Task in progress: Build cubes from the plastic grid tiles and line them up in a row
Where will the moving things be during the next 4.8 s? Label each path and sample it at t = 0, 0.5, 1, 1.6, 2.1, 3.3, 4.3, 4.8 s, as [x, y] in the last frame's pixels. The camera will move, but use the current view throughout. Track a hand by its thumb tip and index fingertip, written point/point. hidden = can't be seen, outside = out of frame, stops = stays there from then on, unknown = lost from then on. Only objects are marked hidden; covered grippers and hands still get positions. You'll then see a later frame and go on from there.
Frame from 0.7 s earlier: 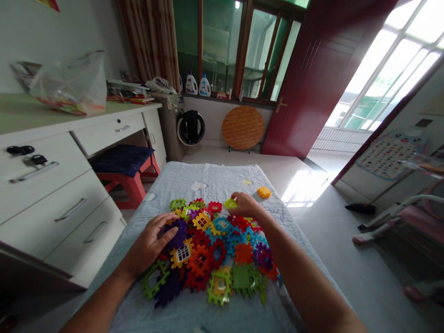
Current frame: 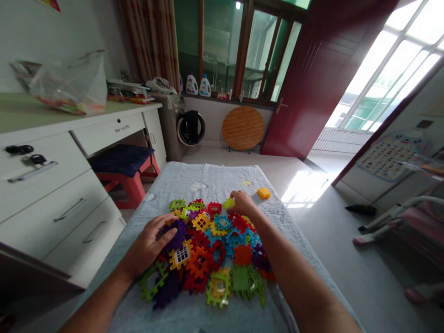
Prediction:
lime green tile stack: [228, 204] [233, 206] [247, 195] [249, 207] [248, 199] [251, 196] stops
right hand: [230, 208]/[232, 199] [230, 200]/[234, 200] [244, 198]/[248, 194] [249, 212]/[252, 207] [247, 203]/[252, 195] [255, 198]/[249, 186] [269, 201]/[257, 188] [265, 201]/[259, 191]

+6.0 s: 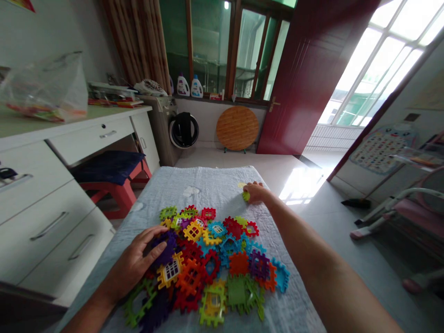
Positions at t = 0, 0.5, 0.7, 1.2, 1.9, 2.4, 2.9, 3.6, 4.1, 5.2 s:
red grid tile: [234, 227] [234, 227] [234, 227] [234, 227] [234, 227] [234, 227] [234, 227] [254, 205] hidden [244, 219]
right hand: [251, 203]/[245, 195] [261, 194]/[254, 181] [262, 204]/[254, 187] [262, 204]/[256, 192] [255, 201]/[246, 189] [251, 203]/[244, 193] [239, 227]/[236, 222] [257, 209]/[253, 205] unknown

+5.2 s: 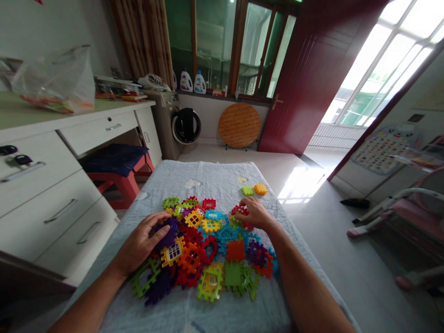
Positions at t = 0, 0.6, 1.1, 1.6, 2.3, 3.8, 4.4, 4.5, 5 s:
red grid tile: [242, 211] [256, 210] [256, 209] [250, 220] [261, 212] [264, 205] [260, 208] stops
red grid tile: [250, 220] [250, 220] [250, 220] [250, 220] [250, 220] [261, 211] hidden hidden hidden
right hand: [238, 216]/[239, 210] [258, 216]/[253, 205] [257, 218]/[255, 208] [252, 232]/[249, 216] [265, 223]/[264, 220] [265, 210]/[263, 200] [262, 215]/[261, 205] stops

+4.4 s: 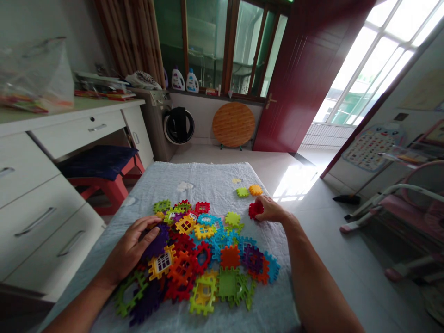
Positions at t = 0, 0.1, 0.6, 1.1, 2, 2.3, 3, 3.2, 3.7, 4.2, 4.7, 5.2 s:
red grid tile: [255, 210] [255, 209] [256, 210] [255, 211] [228, 193] stops
lime green grid tile: [233, 219] [233, 219] [233, 219] [233, 219] [233, 219] [233, 219] [233, 219] [233, 219] [233, 219] [231, 217] [237, 214] [241, 189]
right hand: [257, 217]/[256, 207] [257, 217]/[255, 206] [255, 218]/[256, 208] [254, 219]/[256, 209] [230, 199]/[228, 187] [234, 191]/[230, 180] [228, 200]/[223, 184] [218, 205]/[210, 195] [224, 206]/[215, 200] [232, 224]/[232, 214] [236, 223]/[236, 211] [245, 194]/[239, 185]

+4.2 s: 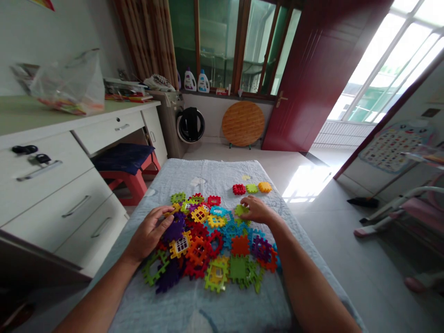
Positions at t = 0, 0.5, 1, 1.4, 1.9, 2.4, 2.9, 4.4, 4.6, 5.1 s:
lime green grid tile: [241, 211] [247, 208] [251, 186] [250, 187] hidden hidden hidden hidden hidden hidden
light blue grid tile: [219, 211] [219, 211] [219, 211] [219, 211] [222, 211] [226, 211] [229, 211] [241, 199] [256, 195] [254, 204]
left hand: [172, 217]/[175, 210] [171, 216]/[173, 210] [171, 216]/[174, 210] [172, 217]/[175, 210] [177, 215]/[180, 208] [200, 203]/[198, 209] [195, 220]/[199, 208] [165, 207]/[168, 205] stops
right hand: [242, 217]/[242, 208] [246, 216]/[246, 205] [254, 190]/[249, 182] [249, 191]/[245, 179] [195, 203]/[194, 201] [220, 208]/[209, 203] [231, 218]/[225, 212] [248, 203]/[249, 201] [258, 203]/[257, 201] [252, 212]/[254, 202]

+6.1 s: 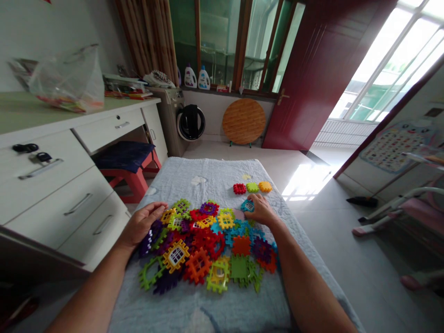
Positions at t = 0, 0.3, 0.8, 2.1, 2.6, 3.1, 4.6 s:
light blue grid tile: [248, 206] [247, 206] [247, 206] [248, 206] [247, 206] [246, 205] [224, 188]
light blue grid tile: [240, 227] [240, 227] [262, 194] [248, 204] hidden hidden hidden
right hand: [246, 212]/[248, 199] [249, 224]/[244, 218] [268, 199]/[269, 197] [247, 211]/[248, 201] [244, 212]/[249, 199] [244, 211]/[249, 202] [227, 193]/[226, 182]

